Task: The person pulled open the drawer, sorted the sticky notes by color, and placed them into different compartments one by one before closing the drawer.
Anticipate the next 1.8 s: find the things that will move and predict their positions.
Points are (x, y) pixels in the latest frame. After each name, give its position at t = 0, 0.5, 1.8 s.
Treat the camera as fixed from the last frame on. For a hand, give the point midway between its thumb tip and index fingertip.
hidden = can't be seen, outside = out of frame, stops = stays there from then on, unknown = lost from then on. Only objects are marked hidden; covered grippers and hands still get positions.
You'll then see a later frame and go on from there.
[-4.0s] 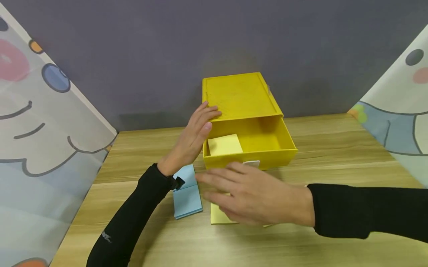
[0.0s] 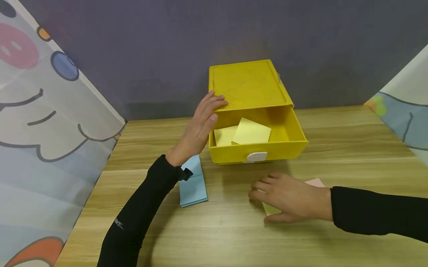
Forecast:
yellow sticky note pad: (274, 204) (277, 209) (275, 126)
right hand: (258, 214) (264, 219) (257, 124)

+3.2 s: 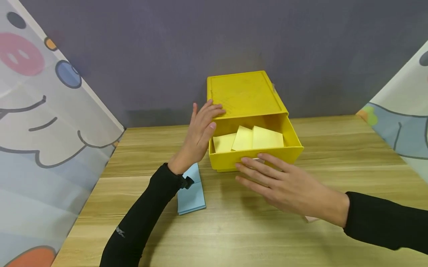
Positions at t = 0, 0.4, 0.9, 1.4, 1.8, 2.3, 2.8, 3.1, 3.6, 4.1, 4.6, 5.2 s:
yellow plastic drawer with white handle: (255, 145) (256, 144) (256, 143) (251, 130) (247, 126) stops
yellow plastic drawer with white handle: hidden hidden hidden hidden (232, 146) (232, 146) (242, 146) (243, 147) (247, 158) (251, 153) stops
blue sticky note pad: (191, 199) (191, 199) (191, 199) (191, 199) (191, 199) (191, 199) (191, 199) (191, 199) (191, 199) (189, 196) (216, 220) (223, 185)
right hand: (252, 189) (251, 186) (249, 183) (244, 161) (241, 152) (245, 160) (244, 154) (244, 159) (248, 181) (201, 220) (219, 237) (227, 196)

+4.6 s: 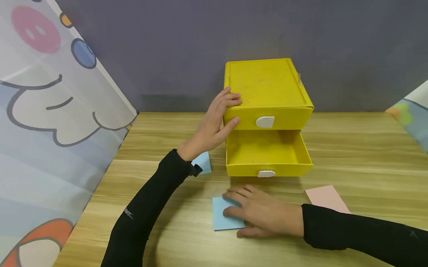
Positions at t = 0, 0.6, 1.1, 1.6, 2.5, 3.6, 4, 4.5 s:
blue sticky note pad: (228, 213) (241, 180) (252, 149) (248, 149) (254, 145) stops
blue sticky note pad: (201, 163) (201, 163) (201, 163) (201, 163) (201, 163) (227, 212) (232, 217) (258, 172)
left hand: (240, 109) (239, 110) (243, 107) (241, 107) (255, 105) (250, 106) stops
right hand: (229, 230) (242, 191) (248, 153) (233, 160) (227, 175) (231, 236) (227, 230) (256, 183)

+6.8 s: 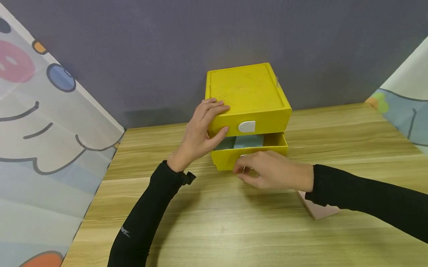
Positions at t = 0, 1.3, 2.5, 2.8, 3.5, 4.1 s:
yellow plastic drawer with white handle: (249, 151) (247, 142) stops
pink sticky note pad: (320, 207) (320, 207) (300, 206) (261, 168) (226, 170) (228, 168)
left hand: (228, 116) (227, 115) (226, 125) stops
right hand: (238, 180) (250, 191) (295, 211) (253, 171) (222, 164) (228, 173)

